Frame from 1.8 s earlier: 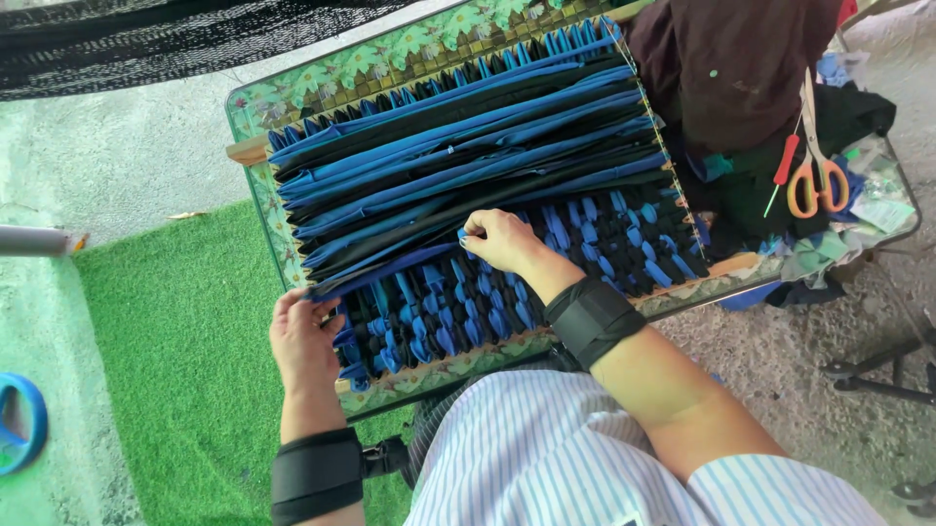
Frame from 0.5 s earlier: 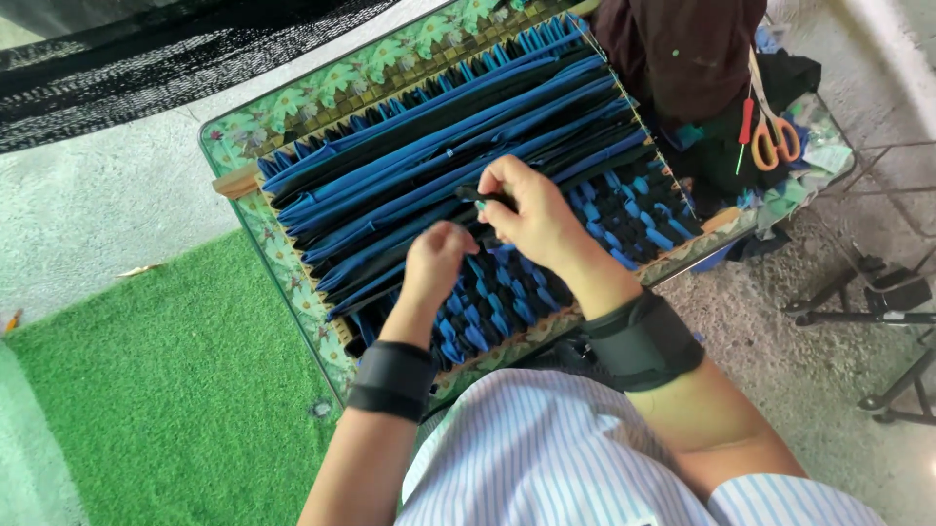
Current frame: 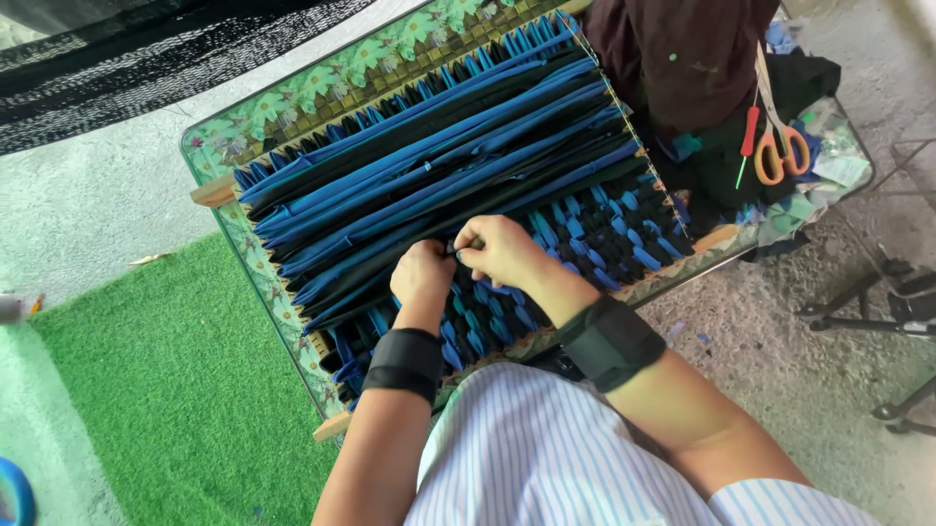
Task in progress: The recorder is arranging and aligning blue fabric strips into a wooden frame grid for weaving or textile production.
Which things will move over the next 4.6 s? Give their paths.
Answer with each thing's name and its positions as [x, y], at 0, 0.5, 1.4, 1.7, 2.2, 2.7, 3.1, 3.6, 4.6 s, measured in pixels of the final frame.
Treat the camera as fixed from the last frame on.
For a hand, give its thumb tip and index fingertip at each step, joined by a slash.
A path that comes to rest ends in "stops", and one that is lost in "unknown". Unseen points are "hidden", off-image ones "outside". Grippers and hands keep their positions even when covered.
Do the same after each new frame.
blue and black fabric strip: [452, 251] [436, 270] [411, 286] [406, 285] [463, 212] [444, 255] [431, 266] [410, 285] [422, 233]
left hand: [450, 261]/[437, 255] [447, 274]/[436, 257] [314, 360]/[311, 352] [333, 338]/[329, 328] [442, 253]/[439, 255] [441, 257]/[433, 256] [436, 276]/[433, 263] [342, 340]/[341, 322] [427, 256]/[435, 257]
right hand: [461, 252]/[460, 246] [446, 270]/[450, 264] [464, 255]/[457, 245] [440, 260]/[441, 245] [463, 221]/[454, 210] [455, 245]/[457, 241] [442, 271]/[437, 263] [447, 261]/[448, 255] [435, 243]/[431, 227]

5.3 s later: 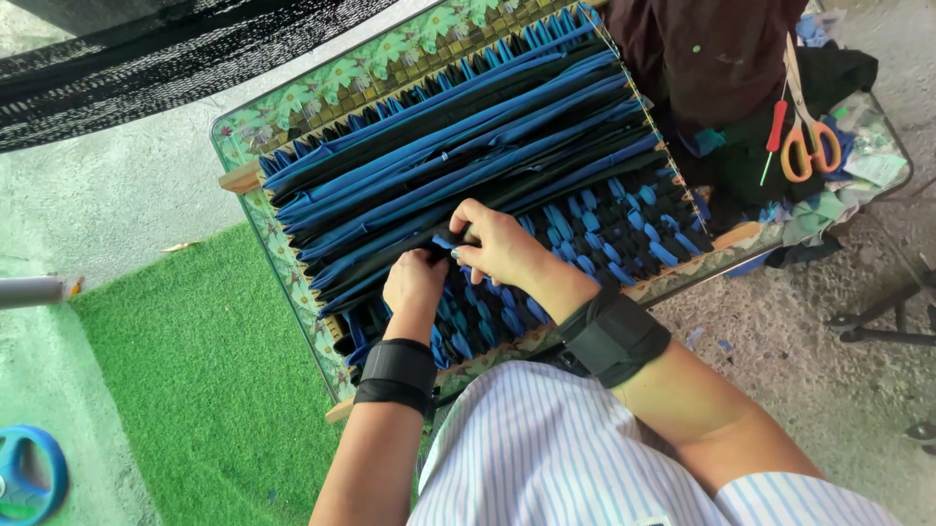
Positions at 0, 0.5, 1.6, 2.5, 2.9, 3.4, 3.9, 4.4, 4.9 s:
blue and black fabric strip: [445, 243] [432, 276] [415, 289] [435, 272] [419, 281] [395, 297] [398, 295] [415, 248] [419, 258]
left hand: [445, 261]/[433, 258] [432, 285]/[436, 273] [338, 336]/[337, 330] [434, 275]/[425, 268] [421, 293]/[423, 284] [324, 331]/[323, 318] [339, 335]/[340, 326] [416, 262]/[421, 267] [410, 272]/[408, 267]
right hand: [457, 252]/[457, 234] [448, 278]/[440, 274] [463, 270]/[451, 258] [443, 277]/[440, 268] [433, 284]/[429, 273] [445, 266]/[438, 268] [435, 273]/[428, 266] [417, 255]/[420, 246] [421, 262]/[420, 253]

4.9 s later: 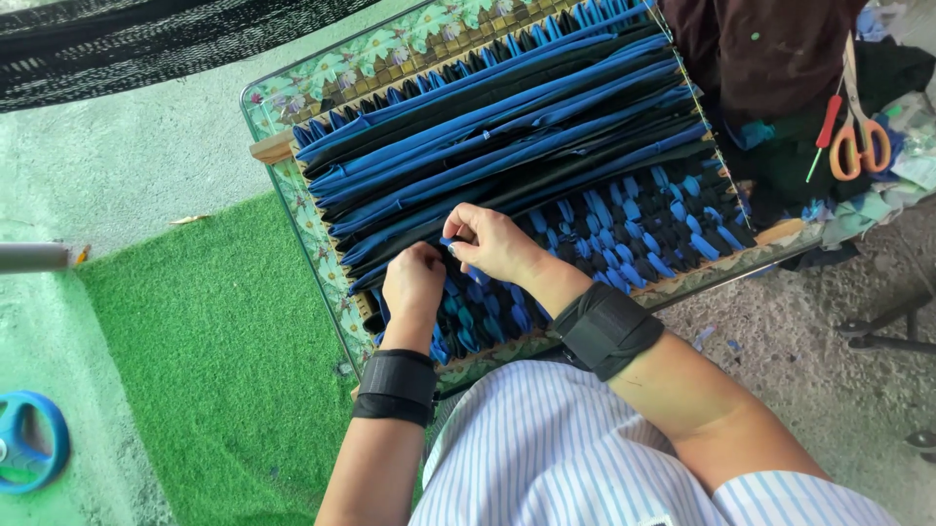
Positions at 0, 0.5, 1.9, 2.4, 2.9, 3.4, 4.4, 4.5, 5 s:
blue and black fabric strip: [448, 243] [441, 267] [411, 281] [452, 248] [432, 271] [398, 288] [427, 254] [429, 258] [431, 261]
left hand: [437, 257]/[435, 252] [442, 267]/[435, 266] [381, 301]/[380, 293] [444, 264]/[441, 262] [434, 276]/[436, 274] [364, 311]/[359, 298] [418, 270]/[421, 270] [419, 272]/[420, 268] [442, 273]/[429, 260]
right hand: [451, 247]/[451, 237] [448, 264]/[444, 261] [438, 280]/[430, 260] [454, 256]/[456, 248] [446, 276]/[442, 271] [439, 270]/[426, 270] [437, 264]/[437, 252] [439, 265]/[440, 254] [440, 269]/[441, 259]

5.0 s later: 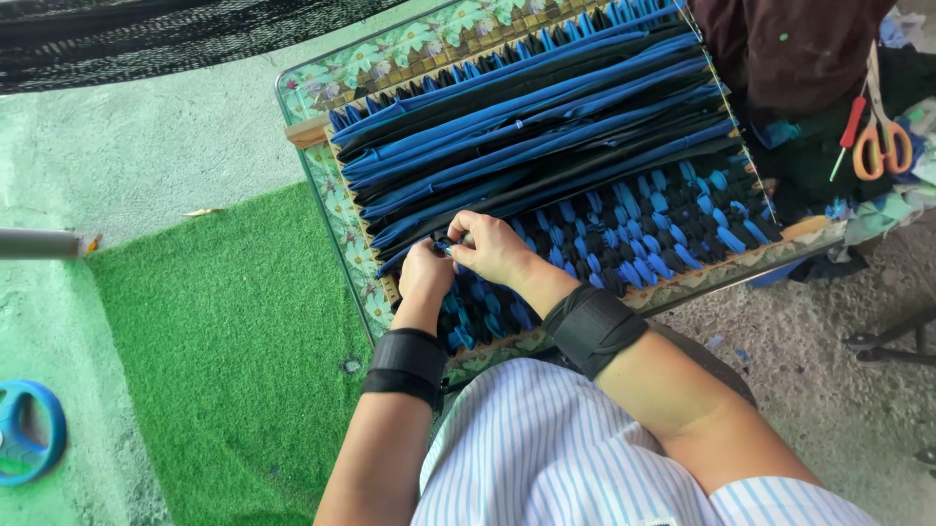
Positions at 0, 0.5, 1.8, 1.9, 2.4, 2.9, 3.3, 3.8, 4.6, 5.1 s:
blue and black fabric strip: [443, 244] [431, 261] [427, 252] [424, 256] [427, 264] [416, 281] [422, 271] [419, 266] [410, 274] [409, 282]
left hand: [453, 257]/[440, 245] [423, 265]/[427, 260] [425, 264]/[417, 256] [429, 263]/[417, 254] [423, 261]/[427, 262] [388, 299]/[390, 291] [405, 277]/[410, 269] [418, 276]/[412, 271] [396, 287]/[395, 279] [393, 288]/[387, 291]
right hand: [453, 250]/[454, 240] [443, 263]/[436, 253] [440, 258]/[440, 245] [439, 261]/[441, 247] [438, 273]/[433, 258] [441, 263]/[429, 261] [422, 277]/[417, 257] [430, 272]/[429, 260] [414, 266]/[410, 261] [409, 282]/[405, 277]

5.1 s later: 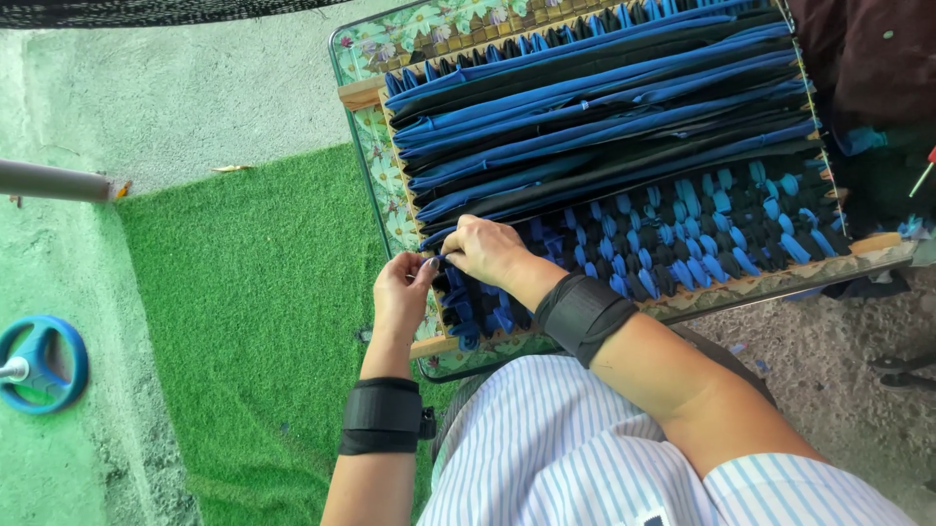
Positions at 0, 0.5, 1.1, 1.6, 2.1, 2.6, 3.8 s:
blue and black fabric strip: [439, 262] [437, 263] [448, 261] [576, 224] stops
left hand: [432, 264]/[425, 267] [428, 271]/[422, 272] [432, 266]/[426, 263] [472, 258]/[470, 250] [501, 269]/[481, 250] [612, 236]/[585, 211] [422, 256]/[421, 248]
right hand: [449, 259]/[445, 255] [445, 256]/[444, 251] [456, 257]/[458, 250] [582, 241]/[590, 233] [642, 232]/[658, 198] [716, 316]/[685, 227] [699, 293]/[678, 217]

